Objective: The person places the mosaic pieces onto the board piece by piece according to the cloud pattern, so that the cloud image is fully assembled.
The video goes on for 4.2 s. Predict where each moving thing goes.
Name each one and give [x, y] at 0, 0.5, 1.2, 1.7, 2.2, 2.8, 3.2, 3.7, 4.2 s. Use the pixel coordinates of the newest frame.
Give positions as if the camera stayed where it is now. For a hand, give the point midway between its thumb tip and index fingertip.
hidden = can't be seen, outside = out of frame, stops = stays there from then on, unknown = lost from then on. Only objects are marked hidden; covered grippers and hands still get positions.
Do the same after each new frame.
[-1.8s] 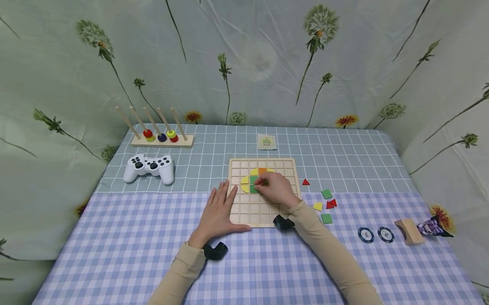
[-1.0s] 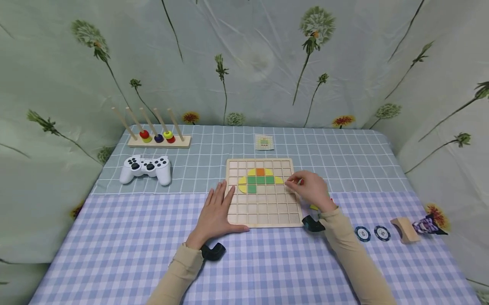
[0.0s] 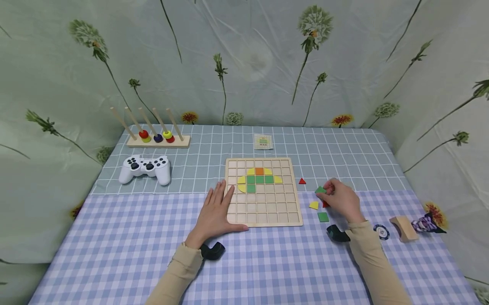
green square tile: [321, 191] [291, 184] [261, 188] stops
green square tile: [323, 217] [323, 217] [323, 217] [323, 217] [323, 217] [323, 217] [324, 217] [312, 210] [275, 189]
right hand: [321, 194] [291, 187] [260, 187] [260, 188] [273, 191] [318, 211] [321, 221] [310, 214] [276, 191]

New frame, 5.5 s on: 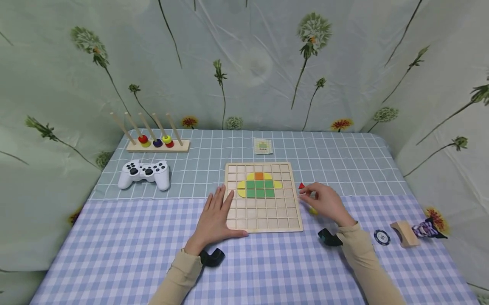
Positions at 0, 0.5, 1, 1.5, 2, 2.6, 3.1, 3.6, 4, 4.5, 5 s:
yellow quarter-circle tile: [313, 211] [314, 210] [314, 209] [307, 204] [283, 191] [279, 193] stops
red triangle tile: [301, 186] [301, 186] [301, 186] [301, 186] [301, 186] [301, 186] [301, 186] [301, 186] [302, 184] [302, 185] [271, 196]
right hand: [299, 197] [315, 214] [313, 213] [302, 206] [283, 192] [280, 191] [279, 193] [303, 183] [300, 187] [299, 188] [266, 199]

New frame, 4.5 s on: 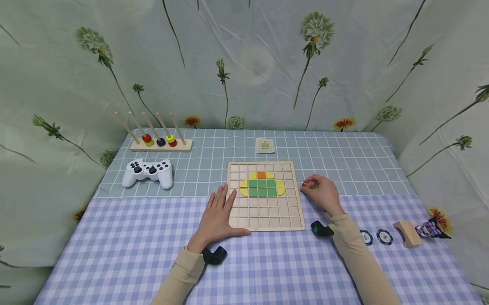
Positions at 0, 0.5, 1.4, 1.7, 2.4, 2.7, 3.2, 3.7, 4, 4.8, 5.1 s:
red triangle tile: [304, 185] [273, 195] [253, 203] stops
red triangle tile: [332, 205] [332, 205] [332, 205] [332, 205] [332, 204] [332, 204] [333, 204] [329, 202] [304, 197] [263, 203] [263, 203]
right hand: [302, 187] [269, 198] [251, 203] [254, 204] [321, 195] [333, 203] [334, 207] [330, 203] [304, 198] [260, 202] [260, 202]

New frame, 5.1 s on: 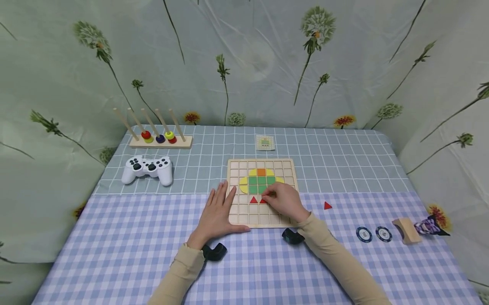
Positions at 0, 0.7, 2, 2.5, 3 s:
red triangle tile: [327, 206] hidden [327, 204] [309, 197] [277, 200]
right hand: [260, 199] [305, 195] [327, 209] [308, 200] [277, 202]

